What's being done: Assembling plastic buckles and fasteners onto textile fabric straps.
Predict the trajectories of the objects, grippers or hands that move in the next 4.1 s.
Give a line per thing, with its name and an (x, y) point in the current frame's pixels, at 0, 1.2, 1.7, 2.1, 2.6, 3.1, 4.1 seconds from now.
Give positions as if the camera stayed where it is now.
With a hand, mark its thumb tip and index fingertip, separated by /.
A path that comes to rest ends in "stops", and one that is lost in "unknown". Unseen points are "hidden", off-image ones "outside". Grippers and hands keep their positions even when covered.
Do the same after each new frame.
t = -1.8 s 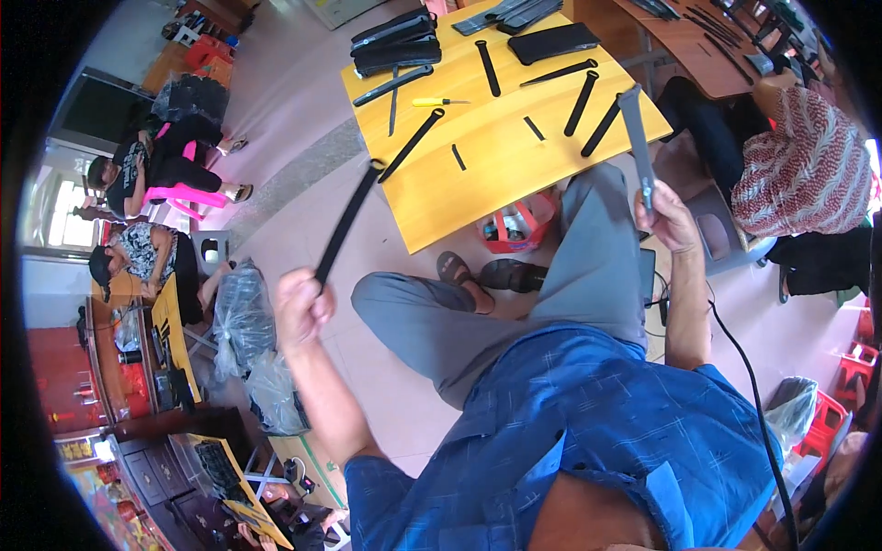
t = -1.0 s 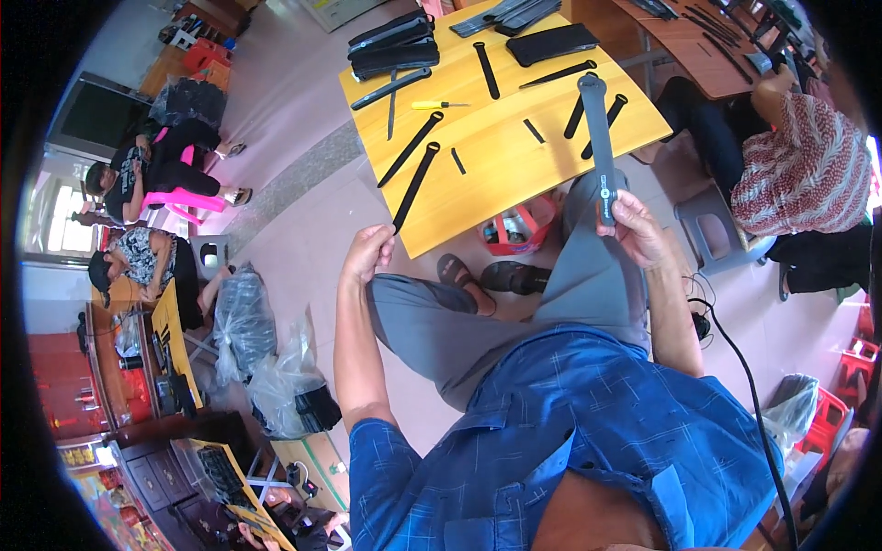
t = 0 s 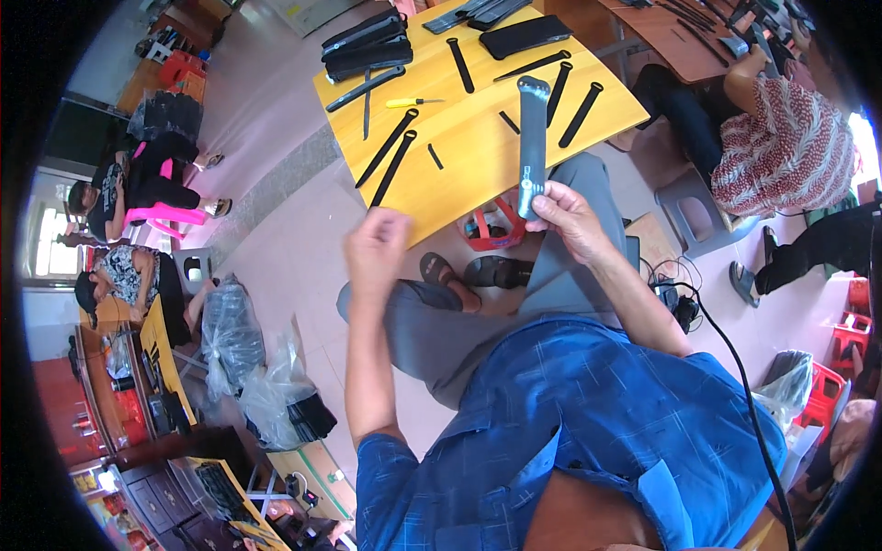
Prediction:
gray strap bundle with logo: (532, 146) (502, 158) (484, 170) (472, 180) (555, 255) (582, 201) (540, 214)
black hook-and-loop strap: hidden hidden hidden hidden (481, 301) (336, 272) (340, 93)
left hand: (404, 220)/(401, 225) (504, 241)/(495, 245) (509, 253)/(498, 256) (506, 254)/(498, 264) (433, 327)/(415, 323) (303, 324)/(312, 330) (325, 123)/(329, 129)
right hand: (535, 199)/(524, 196) (511, 234)/(523, 241) (510, 244)/(524, 246) (500, 241)/(505, 255) (606, 248)/(617, 260) (630, 223)/(622, 239) (587, 231)/(579, 244)

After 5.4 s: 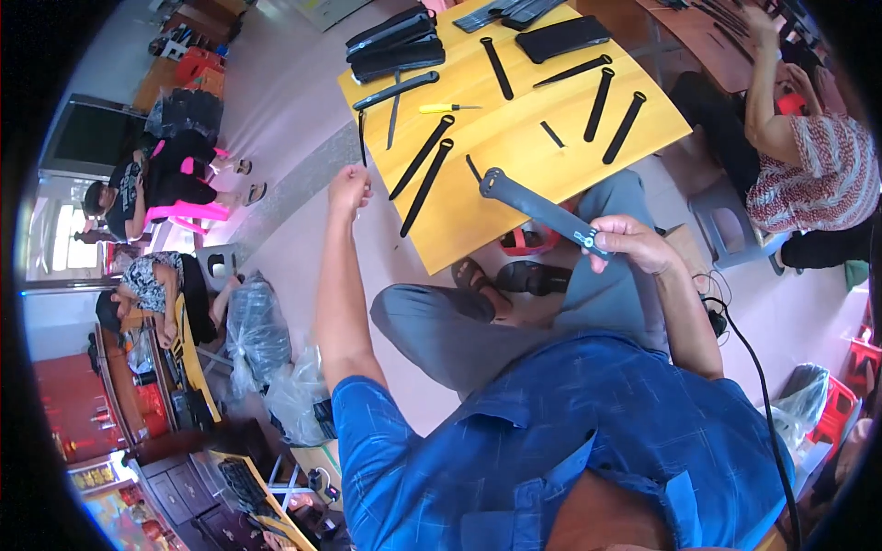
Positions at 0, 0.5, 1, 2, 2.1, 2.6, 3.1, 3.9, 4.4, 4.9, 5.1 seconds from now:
gray strap bundle with logo: (544, 211) (548, 212) (525, 163) (553, 168) (557, 170) (555, 178) (535, 191) (722, 154) (645, 185) (626, 197) (620, 199)
black and gray hook-and-loop strap: hidden hidden hidden hidden hidden hidden hidden (406, 340) (394, 265) (432, 221) (437, 238)
left hand: (366, 170)/(367, 171) (370, 169)/(373, 167) (557, 251)/(549, 233) (554, 256)/(545, 252) (553, 256)/(542, 257) (554, 260)/(543, 264) (556, 269)/(544, 276) (354, 387)/(360, 382) (366, 293)/(375, 304) (402, 269)/(402, 281) (409, 285)/(407, 296)
right hand: (596, 238)/(585, 250) (595, 242)/(584, 252) (556, 226)/(546, 232) (556, 243)/(557, 250) (556, 246)/(559, 250) (557, 250)/(565, 253) (558, 256)/(566, 264) (762, 187)/(756, 202) (719, 194)/(708, 204) (699, 206)/(691, 224) (696, 205)/(686, 223)

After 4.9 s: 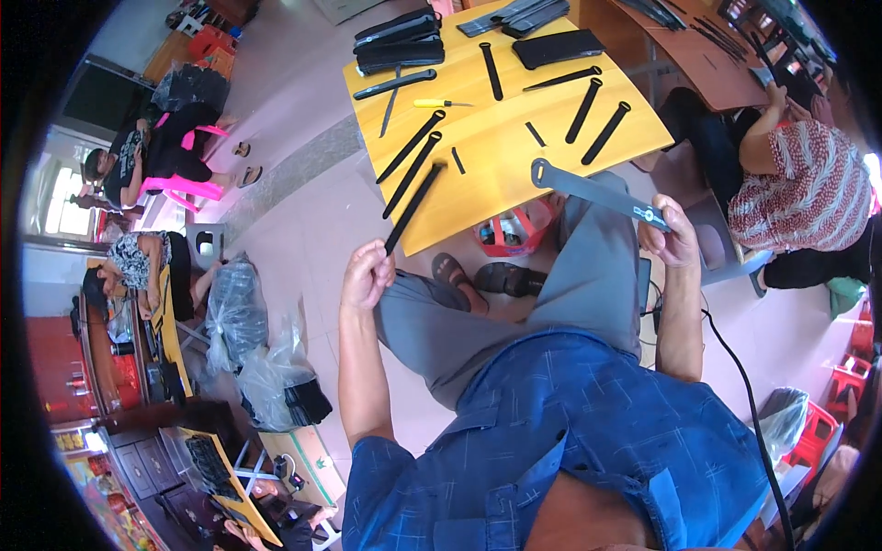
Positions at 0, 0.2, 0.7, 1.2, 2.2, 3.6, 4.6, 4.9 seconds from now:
gray strap bundle with logo: (599, 194) (594, 195) (565, 210) (527, 219) (493, 145) stops
black and gray hook-and-loop strap: (413, 205) (420, 224) (419, 226) (421, 199) stops
left hand: (380, 249)/(380, 261) (386, 268)/(383, 278) (386, 269)/(386, 273) (441, 232)/(443, 224) (446, 163)/(439, 176) (448, 163)/(444, 174) (447, 164)/(438, 176) (442, 164)/(430, 165)
right hand: (671, 204)/(664, 223) (667, 203)/(658, 221) (639, 207)/(636, 225) (595, 207)/(603, 226) (535, 124)/(548, 125) (536, 126)/(546, 125) (538, 128)/(550, 123) (507, 155)/(505, 130)

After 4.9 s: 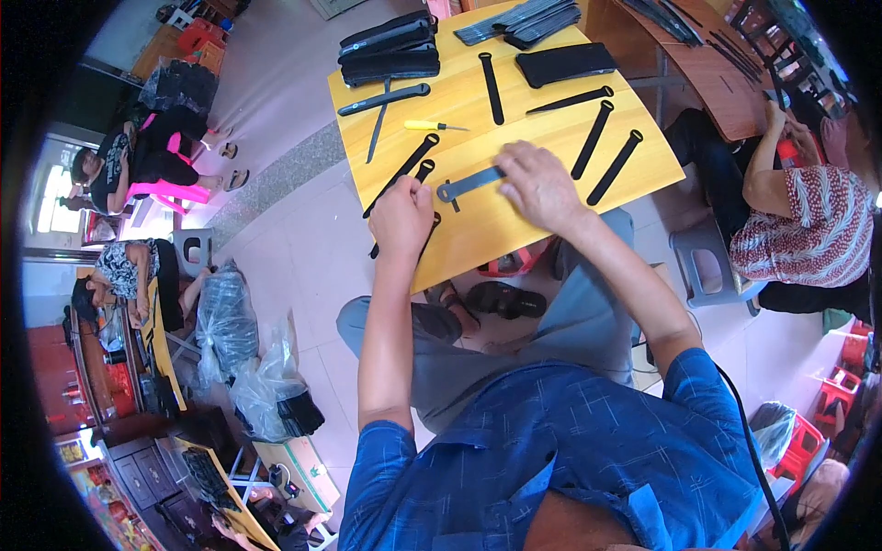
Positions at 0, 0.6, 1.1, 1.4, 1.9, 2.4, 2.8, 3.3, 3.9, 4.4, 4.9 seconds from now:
black and gray hook-and-loop strap: (410, 308) (410, 308) (410, 308) (410, 308) (437, 297) (514, 339) (537, 284) (488, 200) (489, 213) (470, 236) (470, 236)
right hand: (505, 188)/(504, 159) (514, 211)/(522, 157) (517, 204)/(533, 150) (517, 202)/(535, 149) (510, 233)/(511, 192) (495, 254)/(476, 253) (489, 248)/(492, 255) (529, 229)/(528, 226) (528, 215)/(528, 210) (453, 203)/(457, 187) (456, 187)/(463, 185)

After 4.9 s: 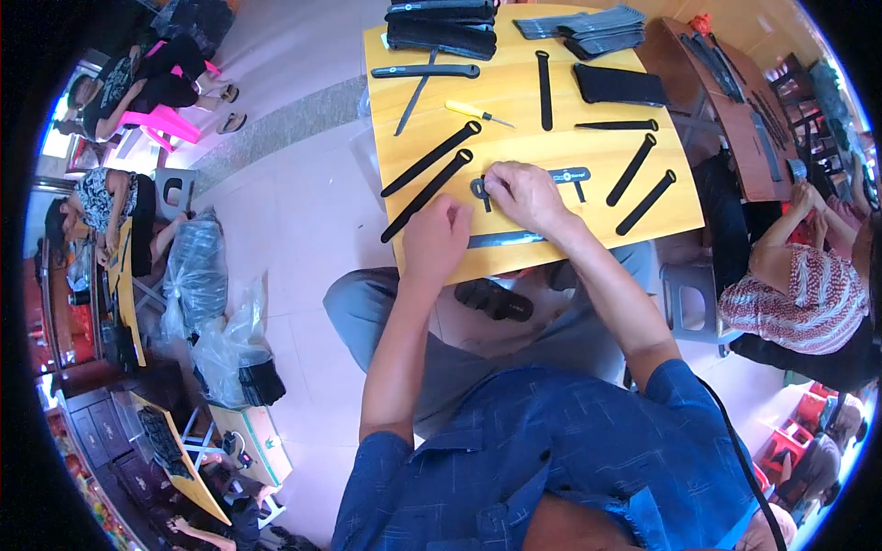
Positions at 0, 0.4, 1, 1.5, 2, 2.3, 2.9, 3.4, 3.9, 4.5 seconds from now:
gray strap bundle with logo: (549, 178) (529, 179) (565, 162) (733, 72) (595, 365) (558, 377) (574, 306) (590, 260) (587, 252) (576, 261)
left hand: (467, 210)/(457, 214) (483, 188)/(465, 191) (531, 141)/(517, 156) (684, 37)/(647, 44) (529, 294)/(516, 295) (534, 299)/(522, 304) (521, 291)/(511, 269) (546, 336)/(543, 336) (534, 326)/(529, 321) (528, 333)/(522, 341)
right hand: (489, 184)/(496, 183) (498, 225)/(498, 197) (485, 247)/(489, 210) (494, 245)/(493, 218) (577, 295)/(565, 285) (548, 330)/(543, 337) (570, 307)/(561, 318) (568, 300)/(555, 301) (550, 304)/(548, 309) (539, 325)/(550, 319)

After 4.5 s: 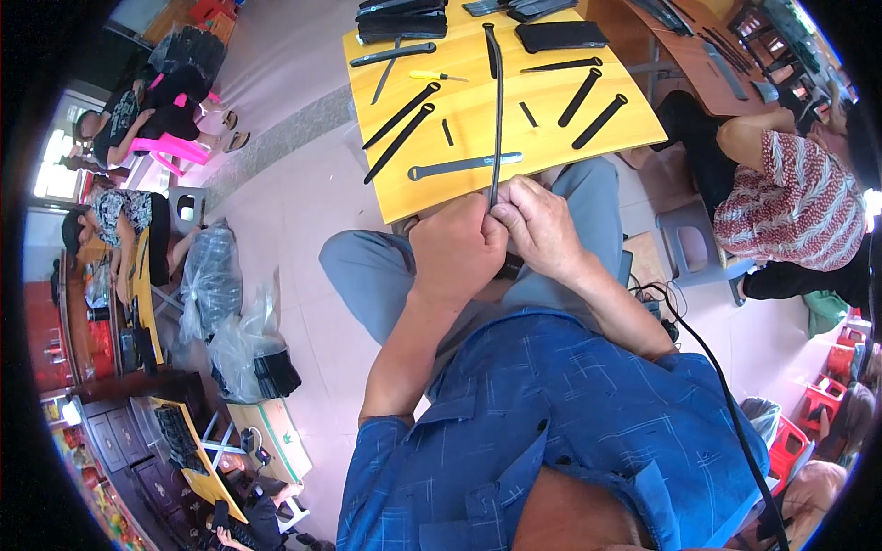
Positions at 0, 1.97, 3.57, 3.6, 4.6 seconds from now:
gray strap bundle with logo: (498, 124) (449, 163) (477, 280) (477, 277) (504, 224)
black hook-and-loop strap: hidden hidden (434, 276) (416, 272) (395, 308)
left hand: (486, 216)/(480, 224) (495, 252)/(479, 255) (420, 259)/(411, 275) (388, 253)/(385, 271) (446, 221)/(454, 219)
right hand: (495, 209)/(507, 205) (495, 234)/(505, 251) (499, 281)/(519, 291) (510, 284)/(532, 290) (554, 226)/(568, 234)

